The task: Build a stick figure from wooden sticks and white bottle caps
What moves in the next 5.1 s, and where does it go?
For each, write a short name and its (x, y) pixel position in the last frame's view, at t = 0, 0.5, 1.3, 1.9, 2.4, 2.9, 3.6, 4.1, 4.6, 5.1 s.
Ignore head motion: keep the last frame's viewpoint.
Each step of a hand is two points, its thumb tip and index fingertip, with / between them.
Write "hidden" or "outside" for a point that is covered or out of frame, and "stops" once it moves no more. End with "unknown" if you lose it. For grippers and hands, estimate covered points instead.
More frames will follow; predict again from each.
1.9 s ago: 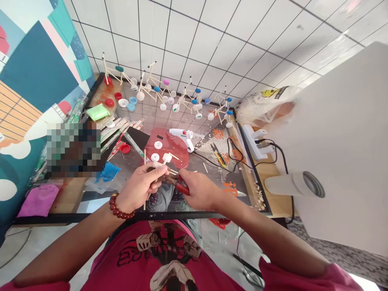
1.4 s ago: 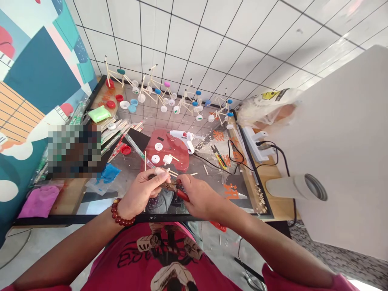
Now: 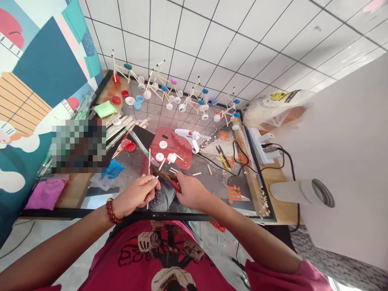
red-handled pliers: (169, 179) (174, 187) (224, 186) (229, 192) stops
white hot glue gun: (189, 136) (189, 136) (189, 136) (189, 136) (189, 136) (189, 136) (189, 136) (193, 133) (188, 151) (188, 151)
short wooden stick: (162, 164) (164, 168) (155, 157) (166, 166) (167, 168) (169, 170) (140, 128) (144, 134) (160, 146) (161, 148)
left hand: (160, 178)/(157, 190) (167, 170)/(166, 175) (157, 155)/(156, 152) (164, 161)/(161, 163) (165, 167)/(164, 167) (167, 168)/(168, 172) (147, 129)/(145, 129) (149, 135)/(149, 132) (163, 146)/(164, 149) (164, 146)/(164, 150)
right hand: (177, 190)/(176, 183) (187, 198)/(181, 185) (219, 192)/(228, 189) (194, 180)/(192, 175) (168, 169)/(170, 172) (172, 172)/(168, 171) (185, 140)/(189, 134) (188, 139)/(189, 135) (185, 157)/(187, 151) (186, 157)/(186, 152)

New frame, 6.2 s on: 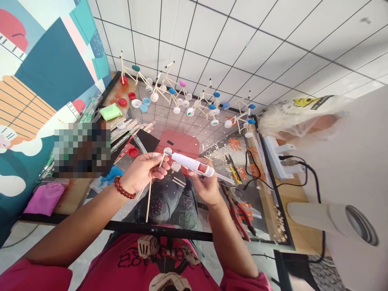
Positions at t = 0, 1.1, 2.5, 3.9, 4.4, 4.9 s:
white hot glue gun: (193, 165) (192, 164) (192, 166) (193, 144) stops
short wooden stick: (162, 159) (163, 160) (162, 157) (205, 162) (212, 164) (188, 169)
small black strip: (170, 143) (170, 143) (170, 143) (170, 143) (172, 148) (173, 155)
left hand: (164, 158)/(167, 161) (167, 160)/(167, 163) (169, 161)/(158, 159) (167, 144)/(169, 144) (170, 142)/(170, 145) (174, 158)/(170, 151)
right hand: (190, 171)/(192, 163) (189, 170)/(191, 163) (188, 171)/(190, 164) (199, 167)/(198, 167) (207, 168)/(206, 168) (189, 174)/(187, 173)

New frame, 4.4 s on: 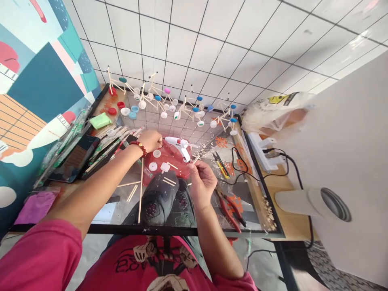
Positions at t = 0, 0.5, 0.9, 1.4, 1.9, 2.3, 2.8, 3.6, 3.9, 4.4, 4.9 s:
short wooden stick: (195, 161) (173, 167) (167, 168) (167, 167) (167, 168) stops
small black strip: (158, 150) (159, 155) (160, 163) (162, 163) (162, 165) (162, 165) stops
left hand: (159, 145)/(159, 148) (160, 157)/(157, 152) (162, 166)/(160, 156) (163, 167)/(161, 154) (164, 168)/(162, 155) (164, 169)/(162, 154) (163, 169)/(162, 154) (166, 171)/(166, 170) (167, 171)/(168, 163) (163, 169)/(165, 168) (166, 168)/(166, 167)
right hand: (190, 165)/(191, 165) (175, 172)/(173, 171) (170, 173)/(166, 170) (169, 173)/(165, 171) (170, 173)/(165, 172) (169, 173)/(164, 172) (169, 173)/(164, 173) (170, 173)/(166, 175) (171, 173)/(168, 173) stops

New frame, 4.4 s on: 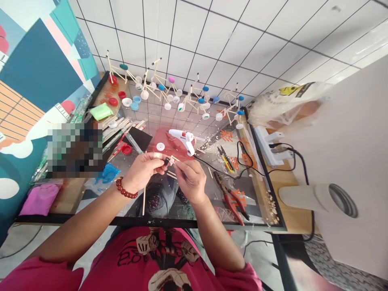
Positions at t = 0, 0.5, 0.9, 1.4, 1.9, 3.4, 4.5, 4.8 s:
short wooden stick: (173, 163) (174, 164) (174, 163) (173, 162) (173, 163) (173, 164) (171, 163) (163, 155)
small black strip: (167, 162) (168, 161) (167, 160) (167, 160) (167, 161) (168, 161) (170, 158) (165, 150)
left hand: (168, 162)/(170, 161) (171, 161)/(171, 161) (172, 164)/(170, 158) (169, 162)/(168, 163) (171, 164)/(169, 164) (171, 164)/(171, 162) (172, 164)/(171, 163) (167, 157)/(165, 153)
right hand: (177, 166)/(173, 164) (176, 166)/(174, 164) (178, 165)/(173, 165) (177, 165)/(174, 166) (179, 164)/(175, 165) (177, 165)/(174, 165) (167, 168)/(165, 170) (186, 158)/(188, 160)

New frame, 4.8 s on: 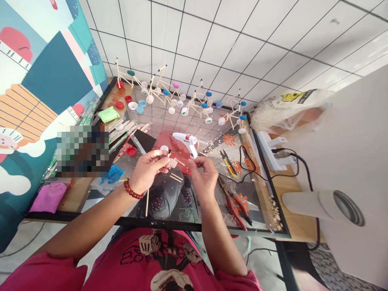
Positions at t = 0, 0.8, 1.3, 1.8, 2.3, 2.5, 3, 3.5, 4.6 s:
white hot glue gun: (187, 141) (191, 152) (188, 157) stops
short wooden stick: (168, 157) (161, 150) stops
small black strip: (170, 152) (164, 146) stops
left hand: (172, 159)/(170, 155) (165, 153)/(162, 146) (166, 152)/(163, 149) stops
right hand: (190, 161)/(192, 163) (191, 161)/(194, 154) (189, 168)/(193, 158) stops

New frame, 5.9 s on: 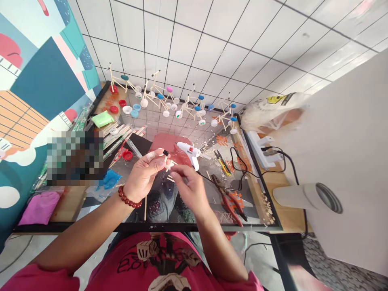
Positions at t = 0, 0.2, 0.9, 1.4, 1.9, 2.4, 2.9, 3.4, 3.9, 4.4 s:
short wooden stick: (168, 160) (166, 161) (166, 168) (167, 166) stops
small black strip: (166, 153) (165, 154) (164, 163) (165, 161) (165, 160) (167, 160) (169, 160) (167, 161) stops
left hand: (166, 162)/(163, 153) (168, 164)/(163, 153) (166, 162)/(168, 163) (166, 160)/(166, 161) stops
right hand: (176, 174)/(172, 172) (162, 170)/(158, 171) (166, 176)/(166, 184) (168, 173)/(168, 181) (167, 173)/(166, 180) (169, 170)/(167, 179) (172, 167)/(167, 175) (170, 170)/(166, 174) (171, 169)/(166, 173) (170, 170)/(166, 171)

